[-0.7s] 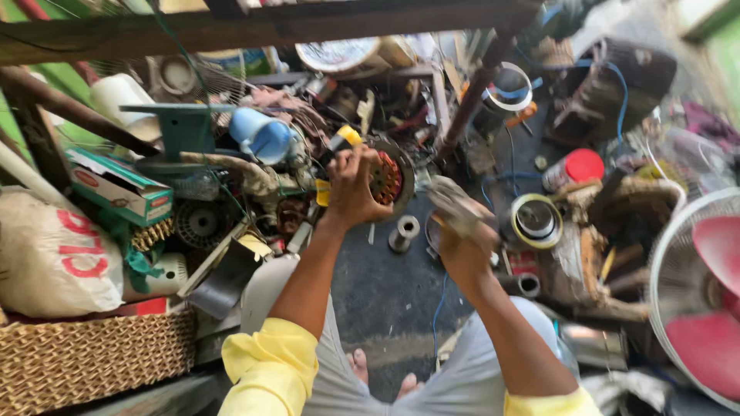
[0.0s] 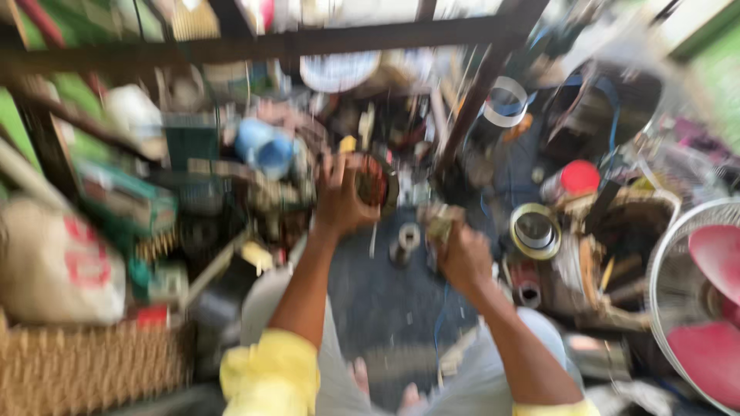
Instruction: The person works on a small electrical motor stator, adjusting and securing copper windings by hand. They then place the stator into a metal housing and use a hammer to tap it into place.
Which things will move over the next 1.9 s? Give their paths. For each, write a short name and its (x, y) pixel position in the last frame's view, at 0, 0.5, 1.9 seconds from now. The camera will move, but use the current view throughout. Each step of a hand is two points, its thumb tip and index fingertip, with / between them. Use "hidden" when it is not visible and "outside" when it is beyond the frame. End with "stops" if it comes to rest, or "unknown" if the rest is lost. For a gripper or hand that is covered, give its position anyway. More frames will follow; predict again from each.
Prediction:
left hand: (381, 204)/(360, 154) (376, 210)/(351, 163) (380, 212)/(350, 168)
right hand: (434, 226)/(453, 200) (434, 233)/(449, 221) (427, 220)/(443, 199)

